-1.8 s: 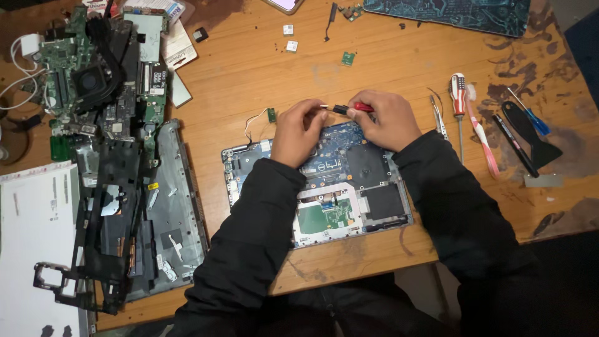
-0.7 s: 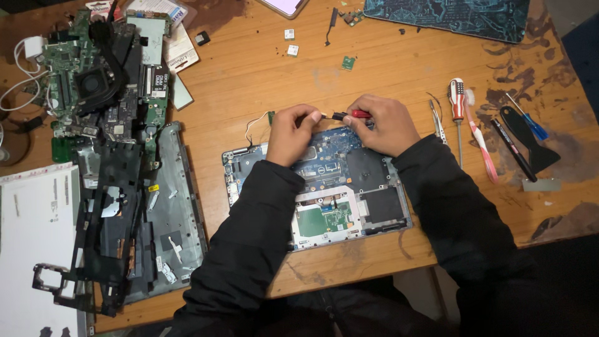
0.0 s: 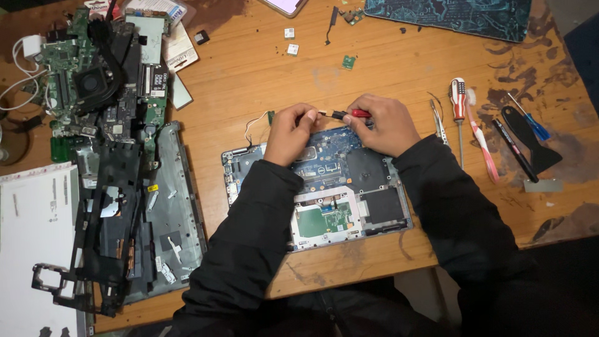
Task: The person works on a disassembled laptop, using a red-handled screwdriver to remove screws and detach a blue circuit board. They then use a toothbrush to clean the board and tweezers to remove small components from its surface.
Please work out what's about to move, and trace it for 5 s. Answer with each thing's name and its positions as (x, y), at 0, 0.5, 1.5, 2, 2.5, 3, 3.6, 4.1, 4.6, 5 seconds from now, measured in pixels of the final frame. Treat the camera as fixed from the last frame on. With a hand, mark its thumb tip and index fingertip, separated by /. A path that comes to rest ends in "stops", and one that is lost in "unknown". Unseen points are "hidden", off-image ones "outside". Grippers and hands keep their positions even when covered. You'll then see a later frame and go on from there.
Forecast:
small red-handled screwdriver: (360, 113) (359, 114) (358, 116) (367, 111) (373, 93) (380, 105) (367, 117) (364, 114) (359, 111) (359, 108)
left hand: (313, 111)/(319, 116) (321, 116)/(320, 116) (324, 122)/(318, 122) (373, 244)/(384, 218) (232, 291)/(249, 279) (237, 180)/(235, 170) (261, 159)/(259, 134) (268, 161)/(262, 136) (271, 164)/(267, 141) (273, 164)/(267, 144)
right hand: (346, 120)/(351, 114) (344, 121)/(351, 116) (346, 122)/(351, 117) (345, 115)/(359, 116) (367, 99)/(367, 96) (387, 90)/(392, 95) (363, 105)/(374, 107) (361, 105)/(372, 105) (353, 114)/(354, 103) (358, 109)/(366, 109)

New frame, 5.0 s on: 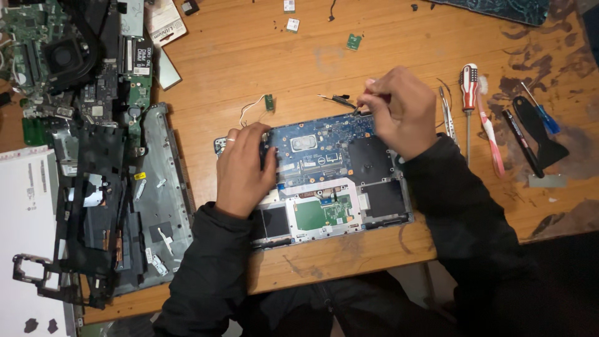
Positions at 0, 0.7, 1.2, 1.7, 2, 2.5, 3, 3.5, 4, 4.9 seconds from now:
small red-handled screwdriver: (368, 91) (368, 90) (368, 88) (361, 89) (361, 89) (363, 90) (381, 78) (385, 79) (398, 72) (289, 100)
left hand: (271, 149)/(266, 128) (274, 146)/(266, 124) (337, 126)/(332, 113) (354, 105)/(349, 97) (358, 107)/(349, 101) (355, 105)/(347, 103) (350, 113)/(353, 107) (346, 118)/(357, 106) (346, 104)/(348, 100) (123, 147)/(126, 148)
right hand: (366, 92)/(376, 92) (361, 95)/(358, 84) (367, 87)/(378, 71) (358, 98)/(358, 82) (365, 87)/(357, 77) (356, 101)/(356, 76) (375, 86)/(377, 58) (379, 84)/(382, 58) (391, 77)/(399, 51) (286, 112)/(284, 91)

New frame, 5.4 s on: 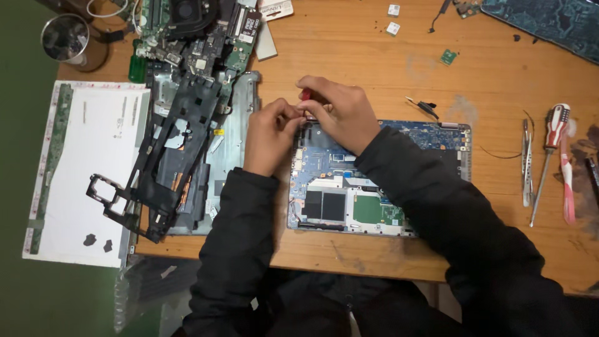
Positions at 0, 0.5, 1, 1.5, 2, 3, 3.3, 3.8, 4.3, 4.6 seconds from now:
right hand: (302, 103)/(301, 83) (298, 108)/(296, 86) (300, 111)/(295, 87) (306, 108)/(297, 97) (305, 105)/(295, 97) (306, 100)/(300, 91) (306, 104)/(300, 84) (303, 104)/(297, 95) (321, 90)/(310, 80) (325, 86)/(313, 75)

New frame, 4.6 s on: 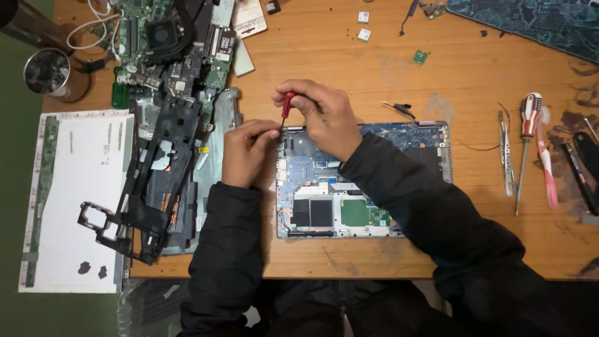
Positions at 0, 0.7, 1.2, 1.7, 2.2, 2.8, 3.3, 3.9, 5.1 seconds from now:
small red-handled screwdriver: (285, 107) (287, 101) (290, 102) (291, 102) (292, 98) (353, 120) (455, 151) (454, 158) (466, 159)
left hand: (273, 132)/(276, 127) (247, 124)/(248, 122) (240, 143)/(243, 139) (242, 144)/(241, 144) (182, 140)/(181, 140) (140, 250)/(129, 257) (225, 246)/(219, 242) (223, 226)/(219, 217) (223, 230)/(222, 224)
right hand: (294, 96)/(282, 86) (296, 93)/(290, 79) (297, 93)/(294, 77) (298, 94)/(294, 79) (303, 88)/(299, 71) (369, 118)/(363, 100) (469, 149)/(457, 144) (473, 156)/(460, 151) (485, 161)/(483, 150)

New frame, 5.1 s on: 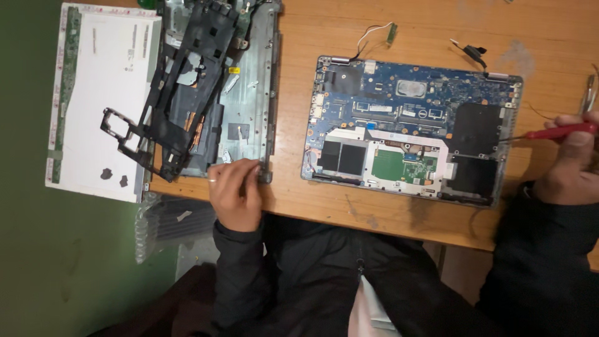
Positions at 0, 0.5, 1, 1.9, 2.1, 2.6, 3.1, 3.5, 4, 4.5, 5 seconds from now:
small red-handled screwdriver: (548, 134) (571, 126) hidden hidden hidden (576, 104) stops
blue laptop motherboard: (405, 97) (405, 97) (405, 97) (405, 97) (405, 97) (405, 97) (405, 97) (405, 97) (414, 92) (417, 89) (420, 84)
left hand: (254, 168)/(254, 161) (319, 154)/(310, 137) (358, 129)/(370, 89) (370, 124)/(383, 99) (374, 128)/(386, 100) (382, 125)/(392, 96) (384, 124)/(393, 98) (384, 116)/(389, 94) (384, 114)/(388, 94) (367, 115)/(363, 39) (360, 123)/(371, 41)
right hand: (578, 140)/(579, 126) (571, 132)/(571, 127) (570, 111)/(577, 109) (526, 100)/(542, 80) (525, 100)/(539, 86) outside (534, 104)/(556, 74) (536, 100)/(544, 85) (538, 100)/(542, 85) (553, 97)/(559, 77) (570, 87)/(593, 66)

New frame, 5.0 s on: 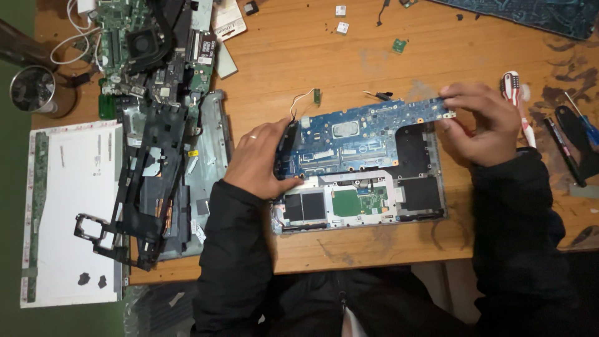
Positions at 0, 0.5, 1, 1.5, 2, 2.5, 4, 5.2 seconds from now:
blue laptop motherboard: (343, 139) (357, 136) (353, 150) (339, 124) (341, 126) (339, 129) (285, 125) (270, 118)
left hand: (299, 182)/(287, 119) (304, 182)/(295, 121) (220, 162)/(292, 130) (267, 152)/(273, 128) (236, 144)/(270, 122) (240, 140)/(271, 123) (257, 144)/(266, 111) (229, 145)/(242, 105)
right hand: (444, 119)/(449, 102) (464, 105)/(475, 98) (483, 100)/(487, 99) (470, 110)/(469, 109) (476, 114)/(472, 114) (485, 130)/(470, 122) (466, 121)/(473, 114) (555, 130)/(559, 131)

